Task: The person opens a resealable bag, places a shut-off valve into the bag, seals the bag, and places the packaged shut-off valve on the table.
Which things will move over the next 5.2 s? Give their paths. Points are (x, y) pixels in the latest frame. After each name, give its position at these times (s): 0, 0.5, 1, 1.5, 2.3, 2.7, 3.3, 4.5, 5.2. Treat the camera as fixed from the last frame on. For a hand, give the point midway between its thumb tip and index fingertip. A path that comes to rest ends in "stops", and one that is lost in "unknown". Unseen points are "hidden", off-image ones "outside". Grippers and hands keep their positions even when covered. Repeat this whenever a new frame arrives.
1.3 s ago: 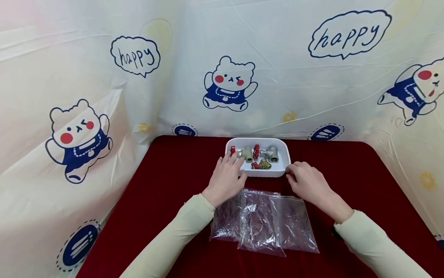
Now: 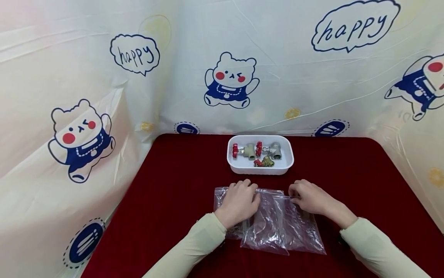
clear resealable plastic bag: (300, 225) (302, 229) (301, 219) (286, 190) (264, 191) (265, 192) (264, 195) stops
left hand: (251, 191) (250, 192) (252, 191) (264, 193) (263, 187) (263, 191) (259, 191) (255, 190) (256, 189)
right hand: (285, 199) (287, 201) (294, 192) (291, 180) (262, 187) (261, 191) (260, 193) (258, 192) (257, 193)

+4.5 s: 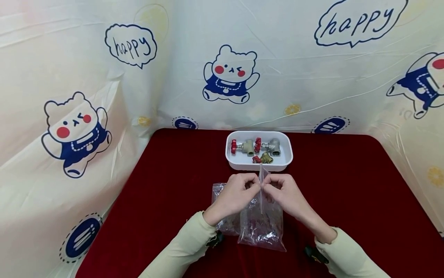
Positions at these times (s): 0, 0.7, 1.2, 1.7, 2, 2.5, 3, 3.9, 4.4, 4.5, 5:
left hand: (253, 188) (254, 186) (251, 188) (251, 188) (249, 190) (247, 188) (255, 193) (241, 195) (261, 196) (259, 192) (255, 189)
right hand: (256, 189) (255, 190) (256, 190) (255, 191) (259, 192) (263, 191) (260, 186) (266, 189) (255, 190) (257, 186) (266, 174)

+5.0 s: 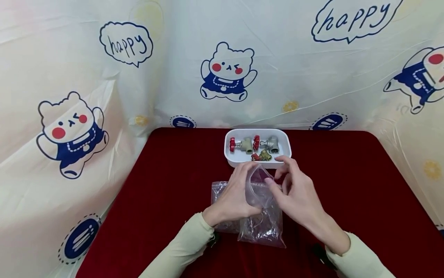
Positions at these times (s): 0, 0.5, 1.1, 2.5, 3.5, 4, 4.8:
clear resealable plastic bag: (257, 190) (252, 191) (250, 193) (249, 184) (250, 179) (248, 177) (247, 174)
left hand: (254, 187) (248, 191) (251, 194) (246, 182) (250, 179) (248, 176) (246, 170)
right hand: (265, 171) (257, 208) (244, 208) (259, 153) (264, 156) (265, 158) (263, 152)

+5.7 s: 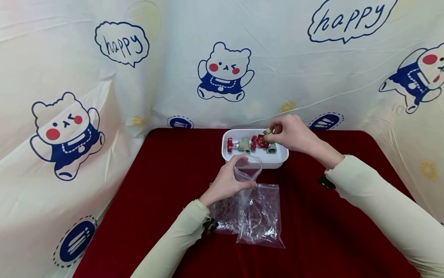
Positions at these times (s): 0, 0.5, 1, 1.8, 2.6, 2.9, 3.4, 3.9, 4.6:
clear resealable plastic bag: (247, 176) (249, 175) (249, 175) (249, 175) (250, 176) (251, 177) (250, 177) (252, 180) (254, 187)
small brass valve with red handle: (267, 137) (268, 140) (260, 147) (253, 156) (253, 159) (253, 160) (251, 162) (251, 165) (253, 174)
left hand: (246, 171) (247, 170) (248, 168) (249, 165) (251, 165) (251, 165) (252, 165) (253, 168) (255, 174)
right hand: (261, 136) (261, 138) (255, 145) (248, 156) (248, 159) (248, 160) (246, 163) (249, 166) (249, 174)

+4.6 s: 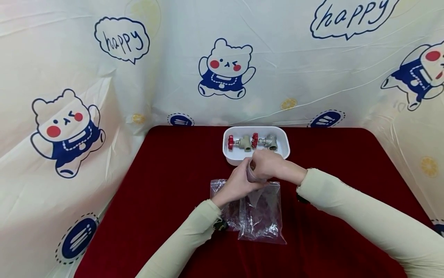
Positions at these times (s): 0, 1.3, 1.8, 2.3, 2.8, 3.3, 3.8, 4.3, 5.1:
clear resealable plastic bag: (255, 184) (255, 182) (255, 182) (253, 186) (260, 195) (259, 192) stops
small brass valve with red handle: (255, 171) (252, 177) (252, 183) (252, 188) (254, 199) (256, 193) (255, 193) (255, 193) (258, 191)
left hand: (256, 171) (254, 171) (245, 159) (238, 168) (240, 181) (243, 192) (246, 190) (250, 197) (252, 193)
right hand: (251, 171) (250, 165) (254, 185) (263, 179) stops

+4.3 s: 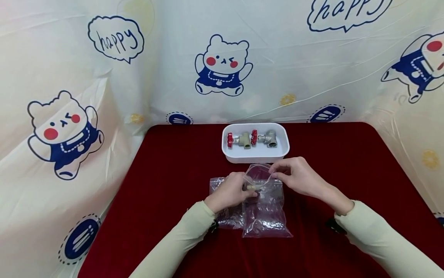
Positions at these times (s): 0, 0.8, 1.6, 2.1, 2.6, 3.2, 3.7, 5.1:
left hand: (250, 195) (252, 191) (248, 191) (240, 181) (238, 176) stops
right hand: (265, 175) (265, 175) (265, 170) (270, 174) (275, 176) (245, 175) (242, 176) (251, 175)

